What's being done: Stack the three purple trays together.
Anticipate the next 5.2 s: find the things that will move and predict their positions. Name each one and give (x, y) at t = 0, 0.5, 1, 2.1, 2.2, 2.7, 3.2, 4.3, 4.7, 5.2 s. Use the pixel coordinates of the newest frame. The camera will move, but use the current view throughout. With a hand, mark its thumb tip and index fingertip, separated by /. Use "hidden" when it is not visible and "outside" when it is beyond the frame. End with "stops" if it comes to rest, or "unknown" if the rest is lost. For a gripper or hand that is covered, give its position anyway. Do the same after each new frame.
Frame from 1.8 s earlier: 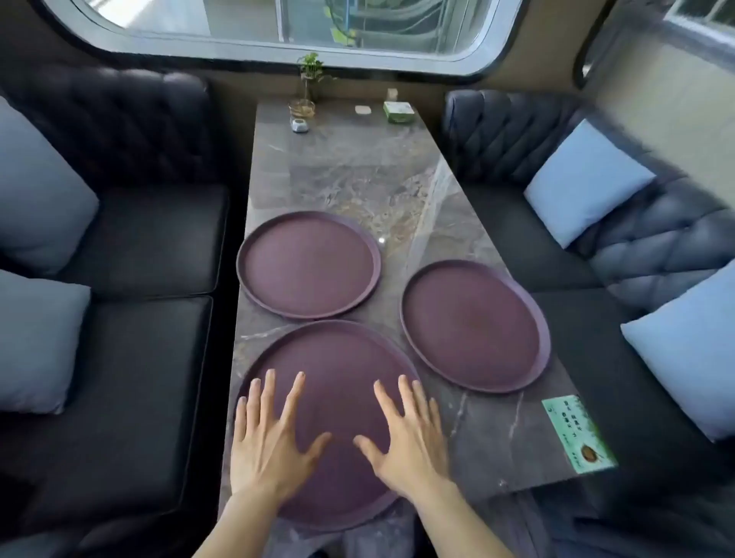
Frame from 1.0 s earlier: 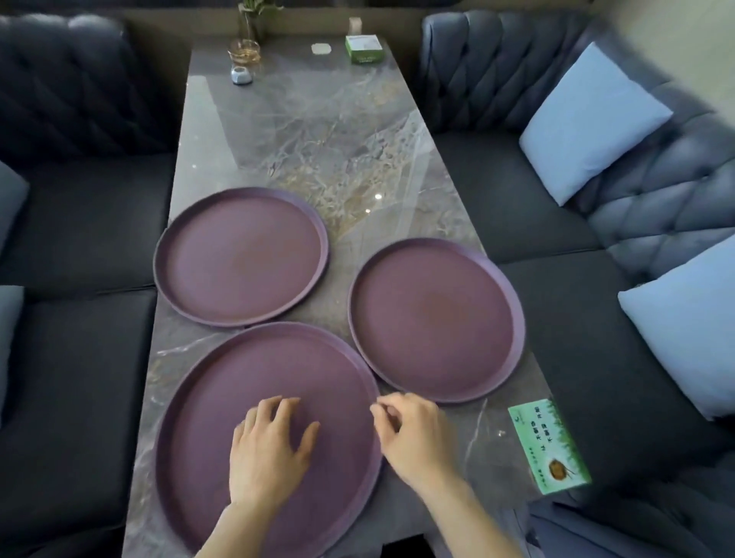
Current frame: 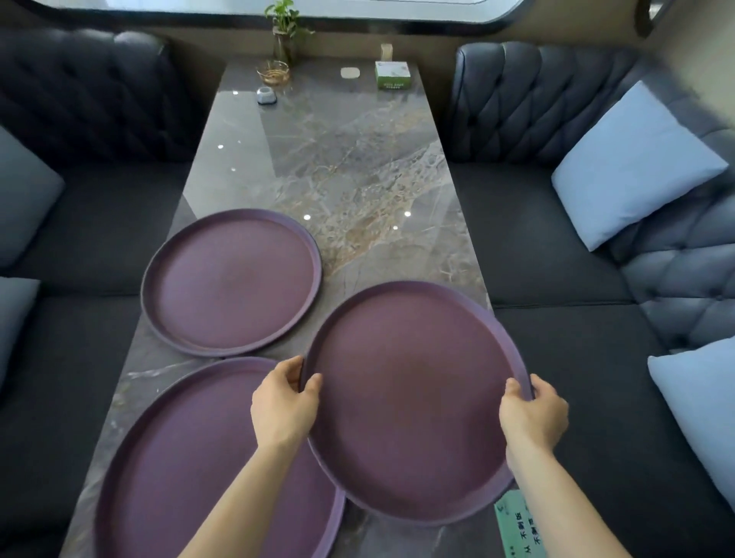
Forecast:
round purple tray: (416, 402) (277, 470) (276, 478) (287, 464) (287, 464) (287, 464) (287, 464) hidden hidden hidden
round purple tray: (231, 282) (231, 282) (231, 282) (231, 282) (231, 282) (231, 282) (235, 285) (202, 482) (219, 499) (220, 500)
left hand: (316, 376)/(298, 357) (109, 483)/(103, 457) (93, 500)/(95, 464) (83, 464)/(93, 436) (98, 430)/(105, 410) (142, 307)/(125, 299) (154, 279)/(130, 275) (66, 449)/(70, 432) (105, 484)/(101, 450) (90, 488)/(101, 451)
right hand: (512, 382)/(530, 379) (352, 463)/(365, 453) (327, 473)/(352, 454) (343, 439)/(343, 455) (354, 414)/(355, 434) (325, 283)/(324, 289) (303, 252)/(323, 245) (328, 451)/(331, 437) (322, 479)/(350, 453) (341, 493)/(347, 456)

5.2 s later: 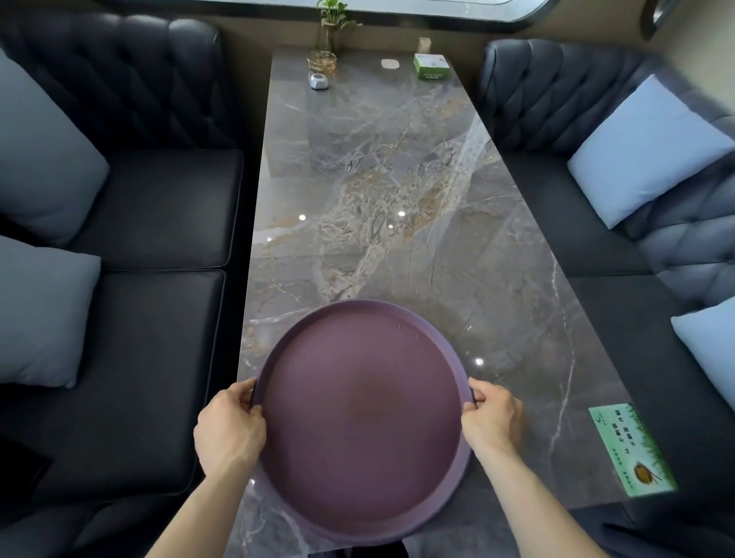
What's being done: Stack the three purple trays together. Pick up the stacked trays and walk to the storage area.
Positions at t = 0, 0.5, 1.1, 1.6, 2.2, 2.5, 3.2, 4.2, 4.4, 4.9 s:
round purple tray: hidden hidden hidden (358, 421) (364, 219) (401, 112) outside hidden hidden hidden
round purple tray: (363, 420) (362, 420) (362, 419) (362, 416) (366, 188) outside outside hidden hidden hidden
round purple tray: hidden hidden hidden (362, 422) (366, 207) (462, 23) outside hidden hidden hidden
left hand: (254, 408)/(254, 379) (254, 408)/(253, 380) (252, 406)/(252, 377) (267, 387)/(250, 391) (167, 89)/(108, 49) outside outside unknown
right hand: (473, 406)/(469, 379) (477, 406)/(469, 382) (475, 406)/(470, 381) (454, 384)/(474, 389) (547, 111)/(561, 132) outside unknown

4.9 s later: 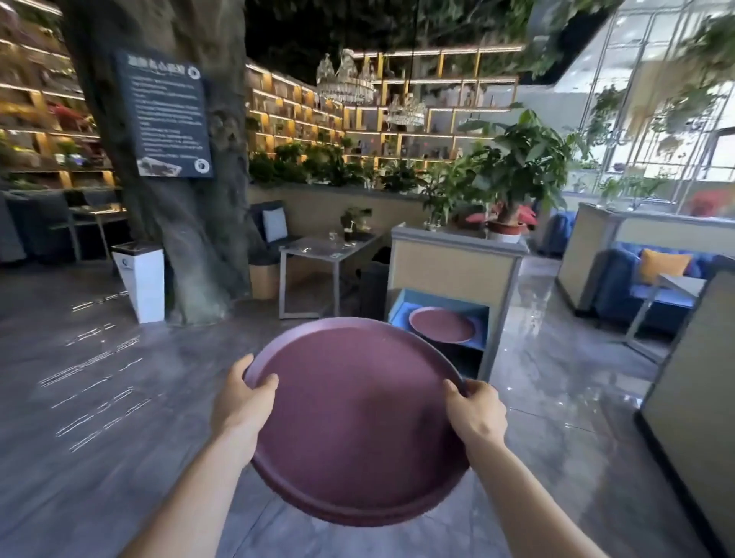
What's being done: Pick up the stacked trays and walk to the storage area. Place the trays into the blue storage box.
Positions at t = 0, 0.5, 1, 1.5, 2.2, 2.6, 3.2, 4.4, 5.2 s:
round purple tray: (357, 423) (460, 415) (437, 353) (417, 315) (440, 291) (446, 297) (437, 318) stops
round purple tray: (357, 418) (461, 410) (437, 350) (417, 313) (441, 290) (446, 296) (437, 318) stops
round purple tray: (357, 428) (460, 418) (437, 355) (417, 317) (440, 292) (446, 298) (436, 319) stops
left hand: (274, 373)/(250, 354) (387, 357)/(369, 339) (385, 317)/(374, 306) (378, 291)/(371, 284) (411, 275)/(405, 268) (426, 287)/(411, 284) (421, 310)/(407, 311) stops
right hand: (448, 380)/(456, 385) (557, 393)/(562, 400) (508, 338)/(515, 344) (473, 304)/(479, 308) (484, 287)/(487, 289) (486, 293)/(488, 296) (472, 321)/(474, 321) (474, 325)/(473, 325) (474, 327)/(474, 328)

